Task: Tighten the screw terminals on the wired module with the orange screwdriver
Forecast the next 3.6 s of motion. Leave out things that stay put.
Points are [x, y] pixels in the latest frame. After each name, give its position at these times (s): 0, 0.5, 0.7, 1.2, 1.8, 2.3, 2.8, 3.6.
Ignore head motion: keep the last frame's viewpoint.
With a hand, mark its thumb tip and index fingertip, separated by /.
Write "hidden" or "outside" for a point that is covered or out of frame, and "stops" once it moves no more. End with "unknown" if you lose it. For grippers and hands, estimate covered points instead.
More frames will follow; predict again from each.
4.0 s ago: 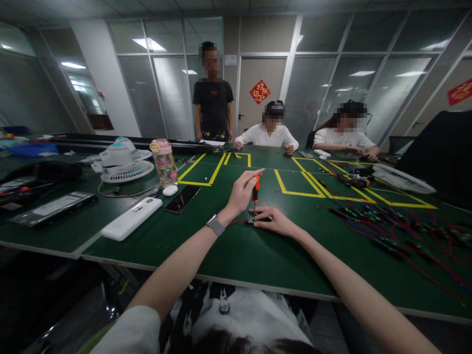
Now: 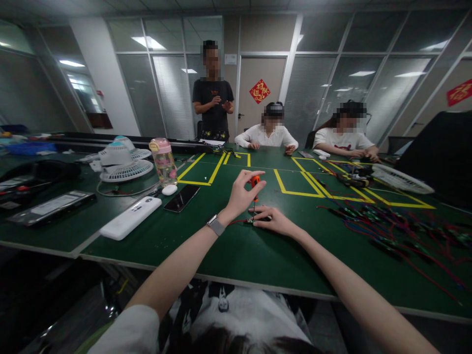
left hand: [262, 182]/[265, 174] [261, 180]/[263, 174] [254, 177]/[263, 171] [253, 176]/[262, 172] [255, 177]/[261, 171] [255, 177]/[261, 170] [252, 177]/[261, 170] [260, 180]/[262, 174]

